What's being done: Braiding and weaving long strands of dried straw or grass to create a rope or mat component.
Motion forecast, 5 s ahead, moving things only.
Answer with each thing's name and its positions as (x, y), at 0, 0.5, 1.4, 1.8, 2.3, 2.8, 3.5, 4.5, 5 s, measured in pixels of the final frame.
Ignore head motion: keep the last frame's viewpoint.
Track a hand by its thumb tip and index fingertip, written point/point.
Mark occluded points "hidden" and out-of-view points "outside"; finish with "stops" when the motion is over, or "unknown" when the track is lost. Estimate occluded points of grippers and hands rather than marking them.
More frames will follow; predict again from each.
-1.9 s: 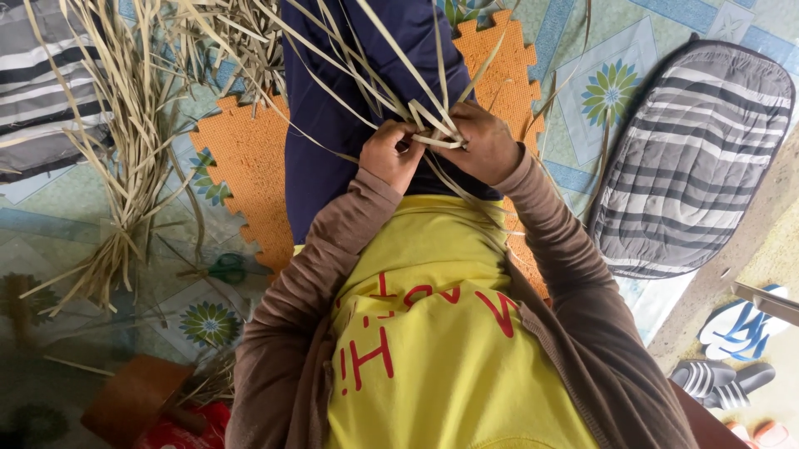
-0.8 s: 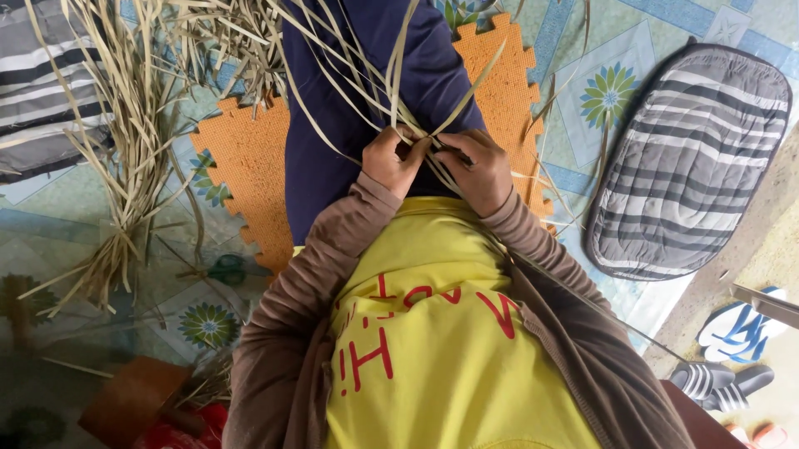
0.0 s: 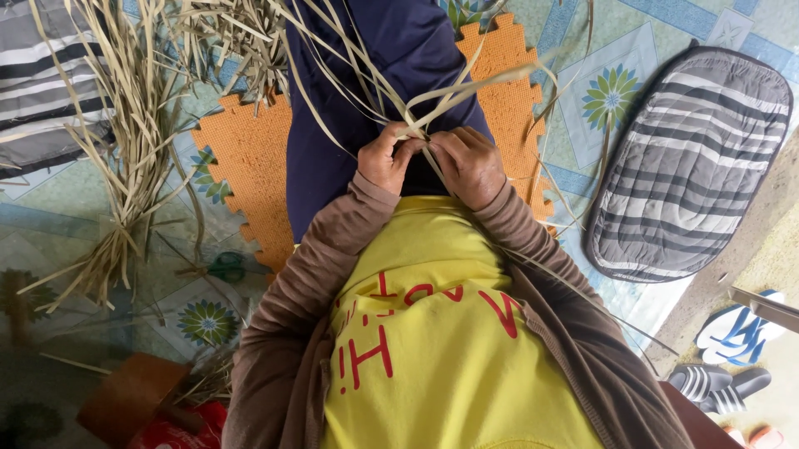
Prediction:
knotted bundle of dried straw strands: (415, 130) (410, 127) (420, 150) (433, 143) (431, 135) (428, 128) (422, 138) (430, 133) (418, 132)
left hand: (427, 139)/(420, 133) (426, 138)/(419, 132) (384, 72)/(350, 44) outside (416, 135)/(407, 142) (415, 164)/(423, 151) (427, 182)/(428, 185) (424, 137)/(419, 136) (411, 134)/(412, 137)
right hand: (433, 140)/(428, 139) (422, 167)/(434, 128) (423, 167)/(430, 146) (428, 160)/(438, 164) (423, 148)/(434, 164) (425, 134)/(426, 160) (413, 141)/(419, 160) (422, 146)/(418, 160) (470, 170)/(472, 158)

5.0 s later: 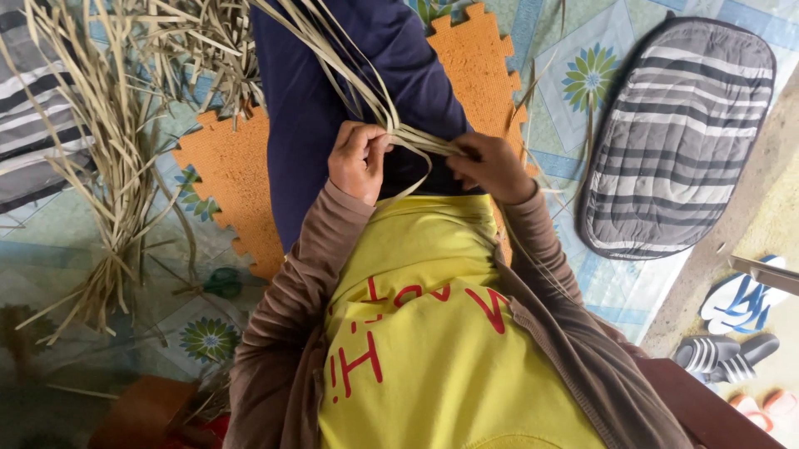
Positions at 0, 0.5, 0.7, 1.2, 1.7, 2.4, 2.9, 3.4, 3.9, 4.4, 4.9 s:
knotted bundle of dried straw strands: (393, 130) (393, 124) (395, 121) (385, 117) (386, 120) (382, 130) (393, 126) (397, 127) (382, 145) (405, 158) (409, 147)
left hand: (385, 133)/(387, 135) (389, 129)/(387, 128) (389, 127)/(387, 127) (379, 124)/(375, 125) (380, 127)/(376, 124) (351, 115)/(366, 123) (361, 108)/(374, 109) (407, 118)/(392, 139) (355, 78)/(370, 118) outside outside
right hand: (451, 163)/(452, 150) (455, 175)/(468, 143) (462, 158)/(460, 136) (487, 180)/(490, 169) (530, 217)/(527, 158) (456, 220)/(451, 189) (422, 225)/(423, 195) (398, 175)/(419, 127) (392, 166)/(410, 147) (414, 166)/(433, 162) (409, 154)/(421, 168)

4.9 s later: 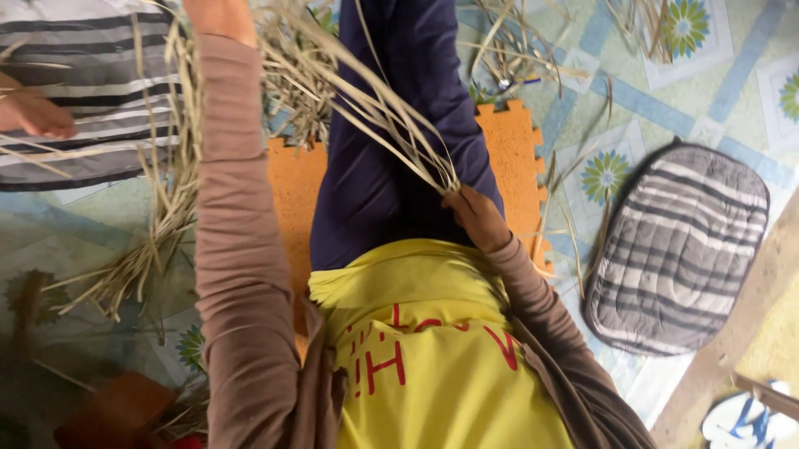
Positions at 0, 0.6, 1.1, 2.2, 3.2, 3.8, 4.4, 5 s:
knotted bundle of dried straw strands: (447, 187) (446, 174) (443, 175) (440, 192) (442, 186) (426, 186) (370, 163) (368, 163)
left hand: outside (441, 174)/(438, 175) (437, 172)/(440, 167) (323, 74)/(332, 61) (380, 173)/(392, 179) (364, 129)/(375, 166) (306, 115)/(316, 144) (314, 118)/(334, 141)
right hand: (444, 194)/(451, 209) (439, 186)/(446, 192) (436, 187)/(445, 194) (451, 201)/(457, 198) (446, 197)/(456, 199) (475, 188)/(477, 202) (590, 203)/(588, 206) (602, 236)/(592, 234)

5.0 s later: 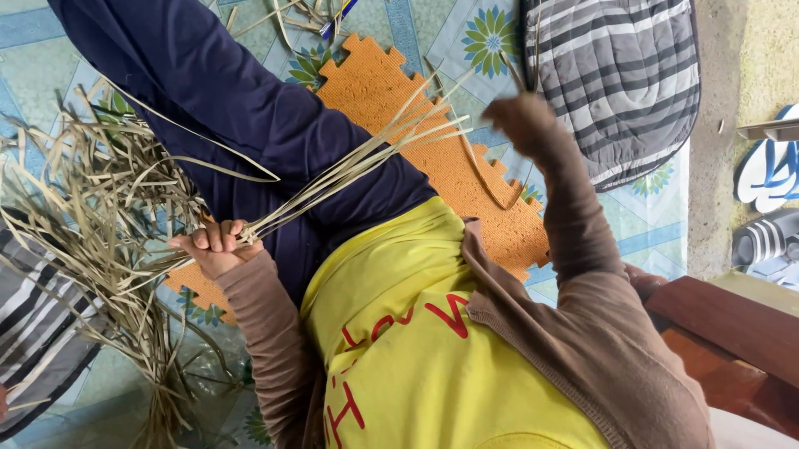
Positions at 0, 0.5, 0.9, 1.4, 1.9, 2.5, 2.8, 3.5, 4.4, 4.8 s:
knotted bundle of dried straw strands: (250, 233) (254, 232) (256, 235) (259, 226) (279, 227) (291, 220) (282, 223) (255, 229) (285, 237) (297, 234)
left hand: (171, 241)/(200, 247) (177, 240)/(206, 249) (182, 242)/(211, 252) (189, 231)/(214, 241) (196, 249)/(231, 254) (207, 245)/(248, 244) (201, 243)/(236, 246) (182, 242)/(209, 247) (191, 252)/(235, 257) (171, 263)/(196, 252)
right hand: (492, 122)/(486, 124) (413, 130)/(406, 128) (433, 105)/(426, 105) (428, 117)/(424, 123) (338, 244)/(322, 239) (325, 141)/(297, 149) (379, 112)/(349, 111) (453, 80)/(424, 79) (365, 193)/(357, 122) (369, 219)/(370, 213)

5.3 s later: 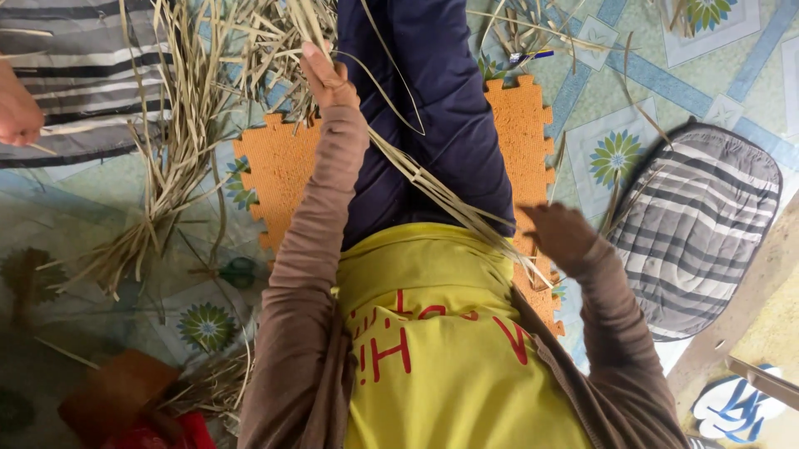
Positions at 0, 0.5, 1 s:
knotted bundle of dried straw strands: (415, 173) (415, 170) (431, 154)
single thin straw strand: (393, 65) (393, 65) (583, 72)
left hand: (309, 56)/(321, 46) (306, 51)/(328, 54) (369, 9)/outside
right hand: (523, 235)/(515, 210) (424, 128)/(415, 118) (553, 77)/(564, 82)

